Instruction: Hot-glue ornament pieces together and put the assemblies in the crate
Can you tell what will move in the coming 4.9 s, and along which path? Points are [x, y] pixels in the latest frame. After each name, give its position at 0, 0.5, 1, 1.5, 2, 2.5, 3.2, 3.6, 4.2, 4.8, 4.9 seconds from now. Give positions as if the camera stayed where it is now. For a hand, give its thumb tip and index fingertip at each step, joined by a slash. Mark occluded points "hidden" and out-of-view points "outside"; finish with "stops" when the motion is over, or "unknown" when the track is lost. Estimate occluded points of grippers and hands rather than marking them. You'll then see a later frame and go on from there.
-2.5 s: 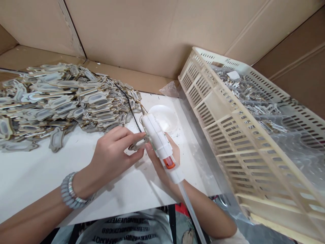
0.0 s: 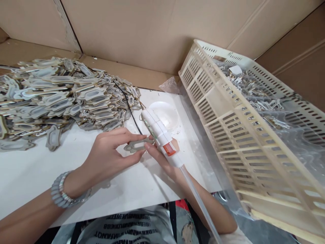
white hot glue gun: [161, 134] [163, 133] [172, 137] [151, 152] [150, 151] [149, 151] [151, 150] [162, 141] [153, 154] [151, 156] [150, 156]
ornament frame with translucent insert: [138, 144] [137, 143] [126, 126] [116, 121] [115, 122] [114, 122] [114, 122] [123, 123] [114, 120] [110, 119] [111, 119]
left hand: [141, 146]/[147, 140] [146, 145]/[146, 140] [126, 128]/[128, 130] [115, 123]/[116, 124] [114, 124]/[116, 124] [113, 124]/[114, 126] [113, 123]/[113, 126] [122, 128]/[122, 128] [115, 120]/[115, 125] [109, 120]/[110, 125] [110, 120]/[110, 125]
right hand: [145, 144]/[146, 144] [148, 141]/[149, 143] [156, 140]/[159, 142] [153, 148]/[149, 153] [154, 148]/[151, 154] [154, 149]/[153, 154] [154, 152]/[152, 154] [156, 145]/[159, 150] [153, 154]/[151, 156] [149, 154]/[149, 159] [149, 154]/[149, 158]

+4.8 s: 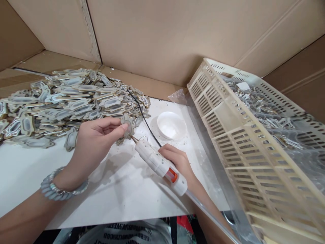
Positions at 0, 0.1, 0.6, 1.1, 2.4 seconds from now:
white hot glue gun: [159, 164] [159, 164] [160, 165] [160, 165] [191, 138]
ornament frame with translucent insert: [127, 126] [128, 126] [127, 126] [127, 126] [84, 94]
left hand: [127, 126]/[126, 131] [127, 127]/[126, 131] [127, 128]/[127, 133] [127, 127]/[126, 132] [84, 90]/[76, 87]
right hand: [158, 162]/[158, 167] [157, 162]/[158, 167] [158, 165]/[160, 168] [160, 165]/[160, 168] [174, 140]/[175, 143]

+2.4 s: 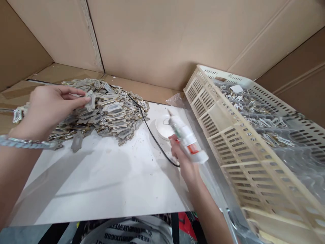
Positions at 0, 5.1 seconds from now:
white hot glue gun: [186, 138] [193, 160]
right hand: [171, 140]/[172, 143] [274, 125]/[277, 124]

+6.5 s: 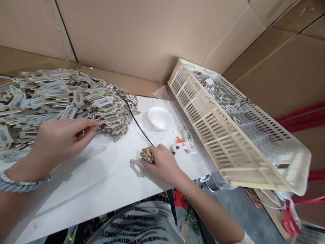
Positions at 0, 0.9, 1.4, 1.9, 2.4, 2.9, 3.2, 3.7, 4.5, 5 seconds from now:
bunch of open ornament frames: [147, 157] [153, 154] [154, 157] [152, 162] [154, 164] [151, 164] [144, 164] [145, 163] [152, 165] [148, 167]
left hand: [94, 127]/[98, 127] [97, 128]/[99, 128] [97, 128]/[100, 128] [98, 129]/[100, 129] [128, 151]/[131, 147] [146, 171]/[148, 152] [137, 171]/[143, 158] [136, 169]/[135, 168] [144, 190]/[152, 170] [140, 182]/[149, 170]
right hand: [141, 160]/[148, 161] [152, 157]/[151, 149] [153, 159]/[152, 151] [165, 163]/[161, 158] [172, 165]/[170, 161] [160, 172]/[154, 162] [150, 167]/[144, 161] [150, 163]/[146, 164] [160, 170]/[158, 163] [151, 166]/[152, 160]

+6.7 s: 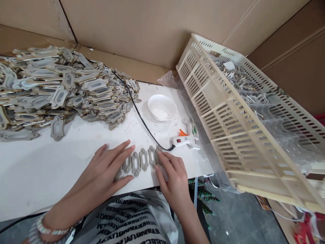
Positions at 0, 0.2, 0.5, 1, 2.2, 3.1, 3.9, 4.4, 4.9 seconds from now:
bunch of open ornament frames: [142, 160] [142, 160] [139, 159] [134, 162] [130, 163] stops
open ornament frame: [127, 163] [127, 164] [122, 165] [117, 163] [117, 163] [117, 163] [113, 165] [113, 168] [111, 169]
stack of translucent inserts: hidden hidden hidden hidden hidden [110, 173] [91, 175] [83, 175] [88, 174]
left hand: [131, 174]/[134, 148] [135, 172]/[137, 146] [125, 175]/[127, 148] [102, 175]/[111, 161] [92, 155]/[94, 155] [111, 173]/[107, 177] [89, 182]/[85, 178] [76, 181]/[70, 175] [83, 180]/[79, 175]
right hand: [159, 165]/[155, 153] [156, 163]/[155, 151] [154, 164]/[152, 151] [144, 172]/[142, 161] [136, 172]/[131, 166] [116, 173]/[114, 166] [114, 160]/[109, 162] [112, 161]/[109, 167] [111, 160]/[110, 163]

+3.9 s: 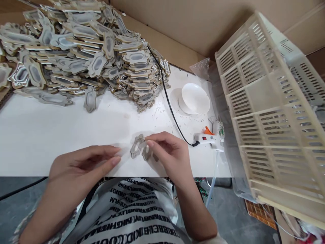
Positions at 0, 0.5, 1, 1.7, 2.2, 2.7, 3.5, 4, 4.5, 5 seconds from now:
stack of translucent inserts: [121, 152] [111, 149] [117, 149] [136, 155] [126, 147] [129, 149] [108, 137] [105, 140] [110, 143] [112, 143]
left hand: [119, 158]/[115, 153] [106, 154]/[99, 147] [113, 155]/[108, 149] [134, 161]/[132, 157] [125, 153]/[120, 148] [128, 152]/[123, 148] [111, 138]/[100, 129] [107, 141]/[95, 132] [113, 143]/[97, 134] [114, 144]/[99, 134]
right hand: [146, 142]/[141, 143] [139, 143]/[136, 147] [139, 141]/[137, 143] [145, 147]/[144, 154] [151, 145]/[152, 149] [147, 143]/[153, 147] [115, 181]/[111, 175] [124, 173]/[116, 176] [150, 148]/[144, 151] [148, 149]/[143, 150]

